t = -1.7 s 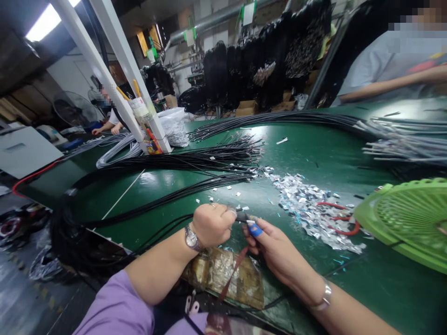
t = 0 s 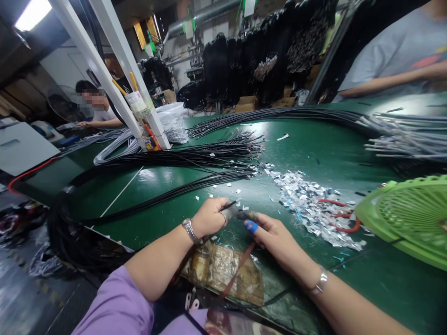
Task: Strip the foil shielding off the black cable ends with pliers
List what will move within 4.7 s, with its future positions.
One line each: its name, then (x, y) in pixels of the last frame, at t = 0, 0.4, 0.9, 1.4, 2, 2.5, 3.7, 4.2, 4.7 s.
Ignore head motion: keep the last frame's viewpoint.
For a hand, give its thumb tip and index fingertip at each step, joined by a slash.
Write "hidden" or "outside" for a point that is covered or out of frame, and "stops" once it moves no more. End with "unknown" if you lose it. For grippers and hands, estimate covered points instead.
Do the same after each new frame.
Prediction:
small black cutting pliers: (251, 219) (264, 223) (265, 224) (260, 219) (262, 218) (261, 222) (262, 216) (267, 214) (266, 215)
black cables with foil ends: (229, 206) (233, 210) (234, 210) (235, 214) (230, 209) (236, 222) (233, 205) (234, 209) (236, 210)
left hand: (240, 210)/(229, 218) (249, 215)/(237, 225) (249, 214)/(236, 225) (248, 224)/(238, 230) (239, 217)/(233, 221) (241, 229)/(232, 231) (250, 210)/(238, 215) (242, 214)/(235, 217) (245, 217)/(235, 221)
right hand: (242, 220)/(242, 222) (252, 222)/(246, 213) (253, 224)/(247, 212) (247, 222)/(249, 211) (248, 220)/(247, 208) (246, 226)/(250, 224) (246, 214)/(245, 211) (246, 212)/(249, 214) (244, 215)/(248, 215)

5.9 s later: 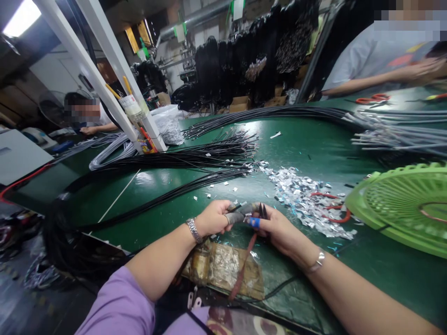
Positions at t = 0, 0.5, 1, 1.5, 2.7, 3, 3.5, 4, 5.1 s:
small black cutting pliers: (263, 213) (256, 217) (259, 217) (264, 221) (259, 217) (256, 220) (261, 207) (242, 224) (243, 235)
black cables with foil ends: (235, 208) (238, 218) (232, 207) (233, 213) (233, 215) (234, 217) (230, 212) (222, 209) (226, 215)
left hand: (247, 216)/(235, 219) (242, 225)/(234, 226) (246, 215)/(233, 220) (247, 225)/(236, 225) (245, 232)/(231, 228) (243, 233)/(231, 230) (240, 226)/(232, 224) (234, 225)/(229, 220) (235, 234)/(228, 228)
right hand: (244, 221)/(247, 215) (240, 220)/(250, 225) (245, 216)/(243, 212) (244, 227)/(250, 230) (242, 228)/(248, 223) (242, 230)/(248, 225) (247, 207)/(247, 212) (247, 226)/(241, 237) (245, 241)/(243, 246)

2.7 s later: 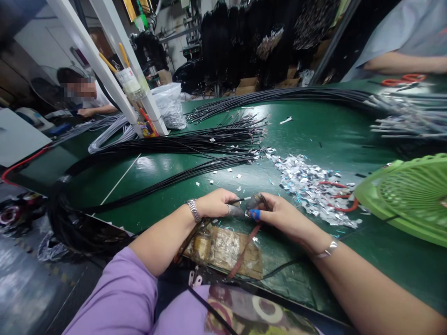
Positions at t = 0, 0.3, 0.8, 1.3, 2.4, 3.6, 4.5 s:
small black cutting pliers: (263, 204) (259, 207) (265, 194) (245, 210) (246, 220) (244, 226) (263, 196)
black cables with foil ends: (236, 201) (237, 203) (233, 198) (225, 195) (228, 201) (230, 206) (237, 197)
left hand: (247, 217)/(233, 213) (245, 219)/(233, 215) (243, 212)/(234, 210) (237, 210)/(232, 206) (237, 219)/(230, 214) (238, 224)/(230, 218) (236, 202)/(235, 202)
right hand: (244, 214)/(251, 209) (244, 215)/(251, 211) (251, 193)/(250, 198) (251, 212)/(242, 222) (247, 226)/(244, 231) (244, 229)/(247, 234) (247, 197)/(244, 197)

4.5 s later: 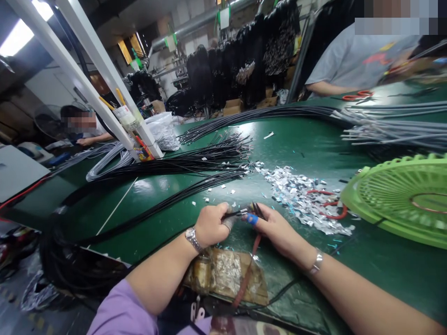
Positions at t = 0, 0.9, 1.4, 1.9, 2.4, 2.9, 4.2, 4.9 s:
small black cutting pliers: (257, 211) (250, 214) (251, 219) (252, 219) (255, 204) (255, 208) (258, 214) (246, 212)
black cables with foil ends: (233, 214) (226, 210) (230, 214) (232, 214) (226, 205) (230, 210) (236, 217) (226, 206)
left hand: (234, 220)/(232, 219) (232, 217)/(226, 219) (226, 219)/(227, 216) (225, 221)/(227, 218) (241, 208)/(231, 214) (242, 215)/(235, 217) (249, 226)/(236, 227) (240, 210)/(229, 211)
right hand: (241, 215)/(240, 214) (249, 212)/(244, 218) (247, 220)/(240, 219) (246, 222)/(239, 220) (246, 204)/(249, 216) (243, 209)/(247, 218) (244, 210)/(246, 206) (242, 216)/(234, 218)

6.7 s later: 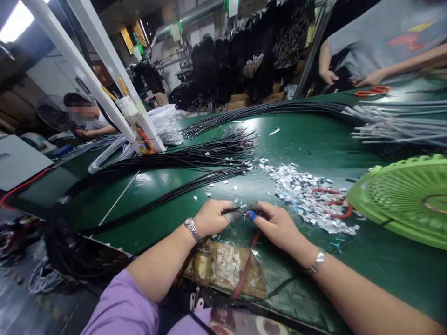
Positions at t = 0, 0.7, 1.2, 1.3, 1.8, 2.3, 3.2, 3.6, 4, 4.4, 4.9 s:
black cables with foil ends: (232, 210) (231, 212) (234, 218) (234, 216) (233, 208) (237, 215) (233, 206) (237, 212) (241, 214) (232, 208) (232, 207)
left hand: (243, 215)/(234, 220) (238, 218)/(233, 220) (240, 227)/(234, 229) (242, 224)/(235, 226) (245, 217)/(233, 216) (232, 219)/(232, 218) (225, 211)/(227, 210) (224, 215)/(228, 213) (228, 219)/(231, 216) (246, 214)/(236, 224) (250, 214)/(238, 219)
right hand: (247, 213)/(253, 221) (244, 214)/(247, 213) (250, 220)/(249, 216) (248, 218)/(250, 216) (248, 215)/(244, 205) (244, 214)/(249, 208) (249, 214)/(246, 216) (250, 216)/(251, 225) (244, 207)/(249, 216) (251, 215)/(252, 223) (249, 205)/(250, 216)

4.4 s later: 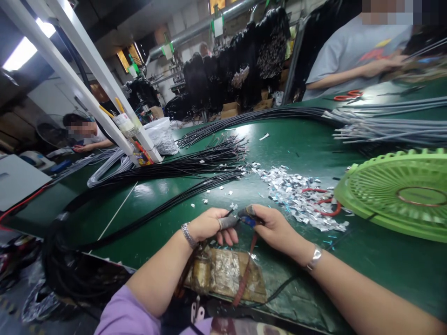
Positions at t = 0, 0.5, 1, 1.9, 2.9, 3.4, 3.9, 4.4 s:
small black cutting pliers: (254, 219) (256, 209) (254, 210) (249, 215) (244, 220) (252, 207) (248, 217) (251, 213)
left hand: (241, 219)/(234, 229) (245, 219)/(235, 224) (244, 218)/(233, 224) (239, 209)/(228, 217) (238, 212)/(226, 220) (234, 214)/(226, 220) (235, 221)/(230, 228) (237, 223)/(230, 229)
right hand: (247, 220)/(248, 227) (242, 209)/(246, 220) (241, 212)/(243, 221) (246, 218)/(241, 217) (242, 222)/(241, 227) (242, 206)/(244, 218) (231, 224)/(240, 225) (238, 217)/(242, 223)

